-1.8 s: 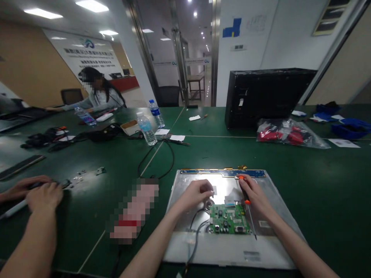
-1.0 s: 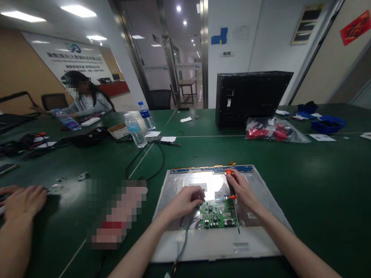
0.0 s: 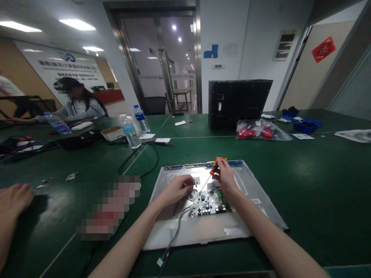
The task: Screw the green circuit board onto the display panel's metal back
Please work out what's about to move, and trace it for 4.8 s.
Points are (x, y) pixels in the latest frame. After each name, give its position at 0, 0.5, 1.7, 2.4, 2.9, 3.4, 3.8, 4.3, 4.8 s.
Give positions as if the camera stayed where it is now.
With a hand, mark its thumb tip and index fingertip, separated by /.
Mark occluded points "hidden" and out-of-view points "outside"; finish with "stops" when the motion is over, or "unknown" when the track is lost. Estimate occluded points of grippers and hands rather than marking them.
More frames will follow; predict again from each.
orange and black screwdriver: (212, 173) (211, 174) (201, 169) (196, 168) (194, 170) stops
right hand: (216, 156)/(215, 161) (215, 158)/(215, 161) (201, 162)/(200, 152) (193, 163)/(194, 154) (191, 166)/(191, 157) (190, 168)/(188, 157) (189, 172)/(187, 157) (191, 173)/(186, 157) (193, 174)/(185, 158)

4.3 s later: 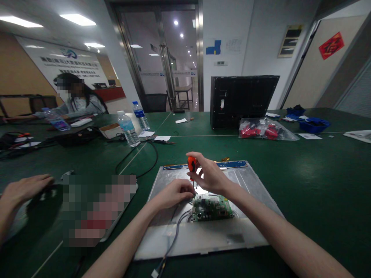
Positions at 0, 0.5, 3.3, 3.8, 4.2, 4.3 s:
right hand: (191, 175)/(185, 157) (193, 176)/(184, 159) (193, 177)/(184, 165) (191, 177)/(184, 163) stops

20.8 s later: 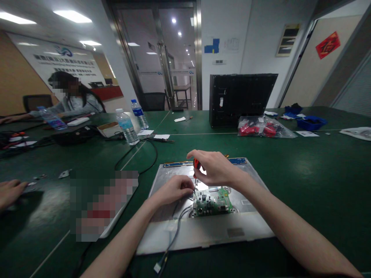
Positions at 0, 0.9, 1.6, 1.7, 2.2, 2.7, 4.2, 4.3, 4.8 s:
right hand: (198, 171)/(188, 160) (192, 171)/(190, 160) (191, 171)/(190, 163) (194, 172)/(188, 161) (194, 172)/(191, 163) (194, 169)/(194, 165) stops

